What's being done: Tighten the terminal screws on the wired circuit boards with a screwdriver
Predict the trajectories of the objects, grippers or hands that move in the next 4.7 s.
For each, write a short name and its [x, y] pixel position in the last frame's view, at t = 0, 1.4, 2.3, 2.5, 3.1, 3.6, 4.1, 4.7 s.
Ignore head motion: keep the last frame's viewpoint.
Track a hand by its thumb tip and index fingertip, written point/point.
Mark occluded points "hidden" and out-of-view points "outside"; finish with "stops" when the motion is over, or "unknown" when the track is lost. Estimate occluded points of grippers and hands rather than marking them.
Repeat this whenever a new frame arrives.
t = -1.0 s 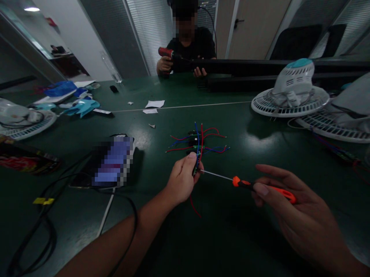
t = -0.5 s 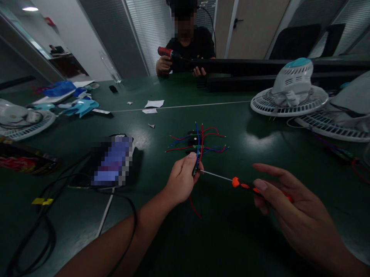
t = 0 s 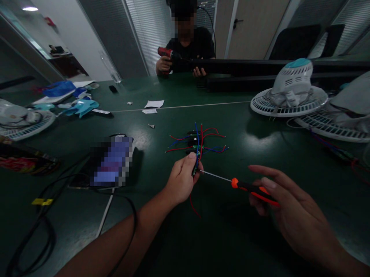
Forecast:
orange and black screwdriver: [242, 185] [240, 183] [236, 172] [231, 176] [226, 177] [233, 174] [273, 145] [341, 146]
small green circuit board with red and blue wires: [195, 166] [194, 169] [198, 161] stops
left hand: [196, 150]/[203, 171] [197, 155]/[204, 170] [199, 164]/[196, 161] [198, 163]/[197, 159] [196, 157]/[197, 154] [190, 156]/[193, 151] [214, 189]/[218, 185] [186, 159]/[186, 157]
right hand: [259, 176]/[248, 168] [241, 180]/[237, 177] [241, 179]/[229, 168] [235, 187]/[226, 172] [231, 188]/[222, 174] [236, 185]/[228, 169] [267, 153]/[261, 149] [338, 155]/[341, 148]

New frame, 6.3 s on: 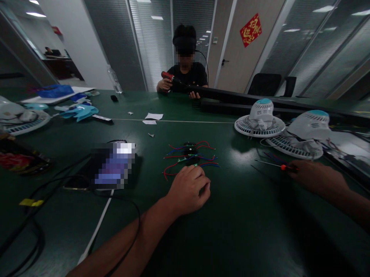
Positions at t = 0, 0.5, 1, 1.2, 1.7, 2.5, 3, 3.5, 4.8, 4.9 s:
orange and black screwdriver: [284, 167] [282, 166] [281, 149] [236, 157] [221, 169] [228, 182] [229, 190] stops
small green circuit board with red and blue wires: hidden hidden [280, 163] [222, 174] [191, 168] [190, 172] [190, 173] [191, 175] stops
left hand: [209, 185]/[209, 185] [209, 184]/[208, 184] [211, 182]/[213, 178] [206, 167]/[210, 171] [189, 157]/[199, 160] [192, 157]/[198, 166] [191, 157]/[198, 169] [194, 159]/[198, 171] [196, 164]/[197, 172] [197, 164]/[197, 172]
right hand: [288, 174]/[288, 168] [284, 166]/[281, 160] [281, 137]/[275, 142] [221, 163]/[224, 169] [223, 175]/[222, 174] [232, 186]/[227, 183] [233, 191]/[224, 188] [231, 191]/[222, 189] stops

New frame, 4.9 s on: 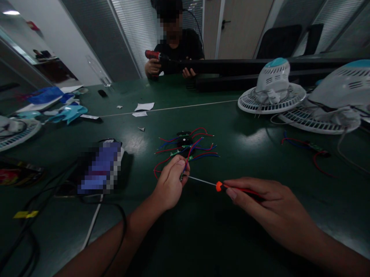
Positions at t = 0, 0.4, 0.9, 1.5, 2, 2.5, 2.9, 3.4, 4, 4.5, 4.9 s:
right hand: [229, 191]/[219, 190] [237, 176]/[224, 170] [233, 181]/[228, 168] [236, 176]/[225, 171] [231, 180]/[231, 167] [234, 180]/[227, 165] [232, 179]/[231, 167] [234, 178]/[230, 169] [233, 179]/[232, 168] [241, 171]/[230, 170] [233, 177]/[230, 170]

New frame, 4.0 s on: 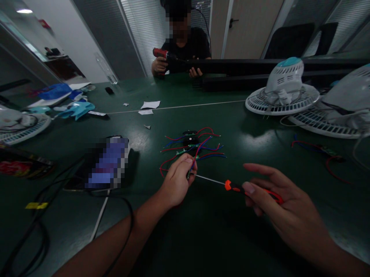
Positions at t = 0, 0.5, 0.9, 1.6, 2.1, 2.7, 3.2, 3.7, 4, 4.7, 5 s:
right hand: [242, 180]/[241, 169] [251, 173]/[237, 172] [243, 178]/[238, 172] [248, 176]/[238, 170] [242, 178]/[237, 170] [244, 177]/[237, 170] [242, 178]/[236, 171] [241, 179]/[239, 170] [246, 184]/[241, 167] [239, 181]/[238, 171] [245, 175]/[235, 170]

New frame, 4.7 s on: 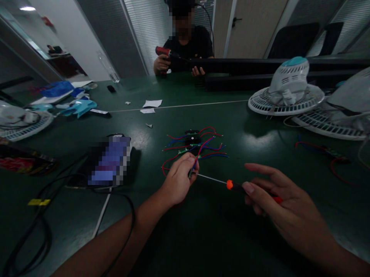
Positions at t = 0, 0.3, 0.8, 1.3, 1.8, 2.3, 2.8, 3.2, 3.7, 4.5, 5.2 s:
right hand: [242, 182]/[241, 171] [249, 175]/[238, 170] [241, 178]/[238, 170] [246, 179]/[240, 169] [245, 182]/[239, 168] [247, 176]/[240, 170] [244, 179]/[241, 169] [242, 182]/[244, 165] [247, 176]/[240, 168] [244, 179]/[242, 168] [242, 181]/[242, 168]

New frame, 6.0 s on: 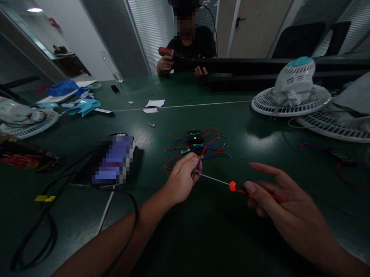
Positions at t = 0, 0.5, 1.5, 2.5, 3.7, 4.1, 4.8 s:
right hand: [244, 181]/[243, 169] [246, 183]/[245, 170] [245, 180]/[245, 168] [250, 176]/[241, 169] [243, 184]/[241, 171] [248, 179]/[237, 175] [242, 185]/[238, 172]

